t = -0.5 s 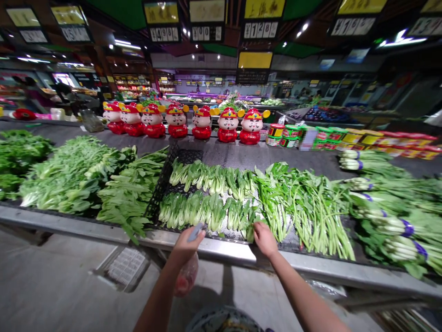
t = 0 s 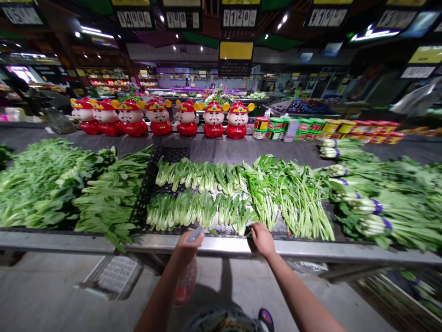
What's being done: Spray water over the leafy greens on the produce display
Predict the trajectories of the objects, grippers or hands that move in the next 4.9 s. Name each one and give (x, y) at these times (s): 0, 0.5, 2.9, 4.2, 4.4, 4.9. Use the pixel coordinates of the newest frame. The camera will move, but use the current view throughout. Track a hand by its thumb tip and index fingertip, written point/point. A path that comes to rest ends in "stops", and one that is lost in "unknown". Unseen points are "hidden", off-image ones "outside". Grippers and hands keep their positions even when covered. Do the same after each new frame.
clear pink spray bottle with grey nozzle: (187, 273) (202, 264) (241, 273) (253, 229) (251, 235) (246, 231)
left hand: (203, 232)/(202, 242) (213, 234)/(215, 231) (248, 232)/(243, 234) (257, 195)/(253, 200) (256, 200)/(253, 203) (251, 197)/(244, 196)
right hand: (253, 228)/(251, 228) (254, 227)/(251, 227) (282, 221)/(278, 222) stops

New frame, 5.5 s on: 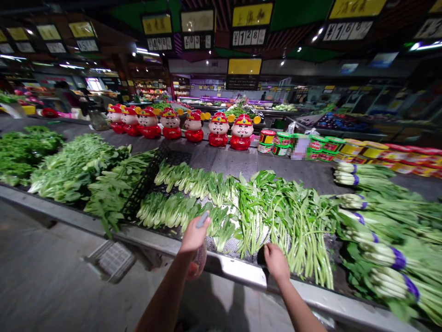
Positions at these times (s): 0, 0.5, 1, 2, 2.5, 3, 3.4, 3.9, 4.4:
clear pink spray bottle with grey nozzle: (198, 255) (194, 248) (184, 248) (170, 221) (161, 222) (152, 220) (150, 220) (145, 225) (141, 221)
left hand: (210, 218)/(208, 228) (205, 214)/(206, 216) (192, 211)/(193, 215) (182, 189)/(183, 194) (176, 191)/(175, 197) (168, 189)/(167, 196) (165, 189)/(165, 194) (162, 193)/(162, 201) (154, 190)/(156, 193)
right hand: (266, 245)/(264, 248) (267, 245)/(264, 249) (266, 245)/(264, 248) (215, 237)/(214, 239) (217, 232)/(216, 238) (217, 232)/(217, 239) stops

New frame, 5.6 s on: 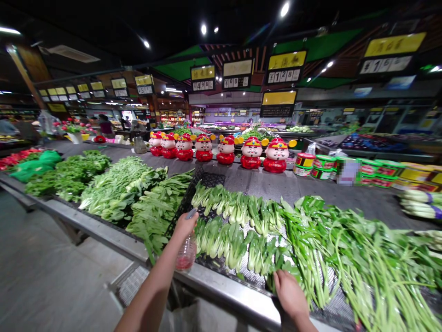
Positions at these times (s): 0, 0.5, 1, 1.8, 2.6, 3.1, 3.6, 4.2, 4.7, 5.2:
clear pink spray bottle with grey nozzle: (186, 249) (184, 248) (181, 252) (179, 276) (171, 297) (169, 300) (181, 297) (195, 319) (214, 320) (219, 318)
left hand: (197, 213)/(199, 219) (193, 213)/(194, 215) (191, 216)/(191, 222) (193, 234)/(192, 242) (184, 248)/(183, 260) (180, 249)/(179, 261) (192, 249)/(191, 255) (211, 257)/(208, 271) (228, 263)/(225, 268) (235, 263)/(231, 272)
right hand: (275, 272)/(276, 282) (274, 272)/(276, 282) (274, 273)/(276, 283) (274, 274)/(276, 286) (274, 274)/(277, 284) (275, 274)/(276, 283) (274, 274)/(276, 284) (274, 274)/(270, 273) (288, 269)/(284, 265) (306, 278)/(300, 276)

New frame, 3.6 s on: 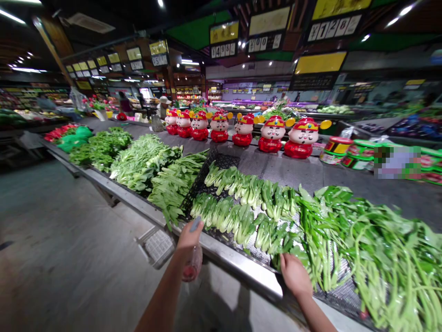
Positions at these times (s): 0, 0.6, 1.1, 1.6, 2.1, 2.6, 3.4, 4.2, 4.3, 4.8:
clear pink spray bottle with grey nozzle: (193, 258) (205, 277) (221, 280) (226, 280) (231, 247) (231, 232) (241, 242) (265, 261) (269, 261) (292, 274)
left hand: (204, 222)/(203, 227) (221, 231)/(217, 242) (237, 238)/(233, 242) (243, 239)/(239, 246) (243, 212)/(240, 214) (244, 198)/(242, 203) (254, 207)/(250, 216) (278, 221)/(271, 220) (283, 221)/(275, 220) (301, 229)/(295, 237)
right hand: (281, 254)/(281, 263) (281, 254)/(277, 253) (296, 252)/(292, 248) (315, 263)/(308, 260) (316, 265)/(310, 262) (316, 264)/(310, 262) (315, 265)/(309, 263) (337, 271)/(325, 263) (345, 275)/(332, 267) (369, 291)/(354, 284)

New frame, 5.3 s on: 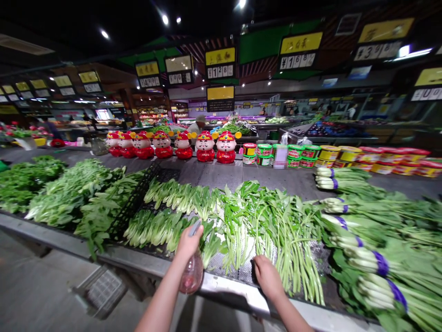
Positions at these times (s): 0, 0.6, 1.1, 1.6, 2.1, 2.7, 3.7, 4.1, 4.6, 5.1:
clear pink spray bottle with grey nozzle: (191, 267) (202, 272) (206, 284) (221, 274) (227, 272) (237, 270) (243, 278) (233, 288) (211, 305) (189, 324)
left hand: (202, 225)/(202, 235) (213, 231)/(212, 230) (218, 238)/(216, 232) (234, 232)/(232, 233) (238, 231)/(238, 233) (249, 230)/(248, 231) (259, 239)/(257, 238) (248, 246)/(248, 250) (223, 255)/(222, 259) (200, 265)/(199, 279)
right hand: (257, 262)/(252, 263) (258, 264)/(253, 264) (258, 264)/(254, 266) (269, 263)/(262, 256) (285, 265)/(280, 262) (288, 268)/(281, 266) (288, 269)/(282, 267) (288, 269)/(282, 268) (285, 272)/(277, 266) (282, 271)/(276, 264)

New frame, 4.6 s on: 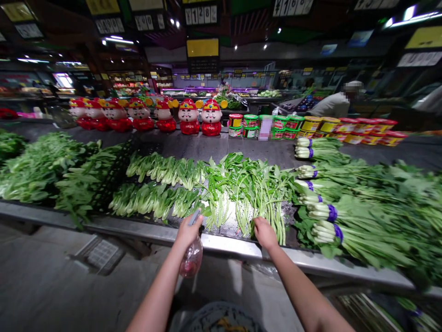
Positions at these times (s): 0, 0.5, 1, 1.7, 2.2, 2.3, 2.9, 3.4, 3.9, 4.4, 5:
clear pink spray bottle with grey nozzle: (191, 253) (172, 267) (169, 277) (191, 267) (205, 258) (208, 260) (212, 254) (220, 254) (228, 254) (245, 229) (259, 226)
left hand: (202, 215)/(202, 219) (182, 225)/(182, 236) (185, 231)/(182, 245) (211, 228)/(209, 238) (225, 226)/(225, 224) (230, 228)/(229, 230) (233, 225)/(233, 222) unknown
right hand: (257, 226)/(252, 222) (255, 225)/(251, 221) (256, 225)/(253, 221) (257, 225)/(253, 220) (258, 224)/(254, 221) (258, 224)/(254, 221) (268, 226)/(264, 223) (279, 236)/(279, 242) (278, 237)/(278, 243) (285, 230)/(284, 234) (285, 226)/(283, 231)

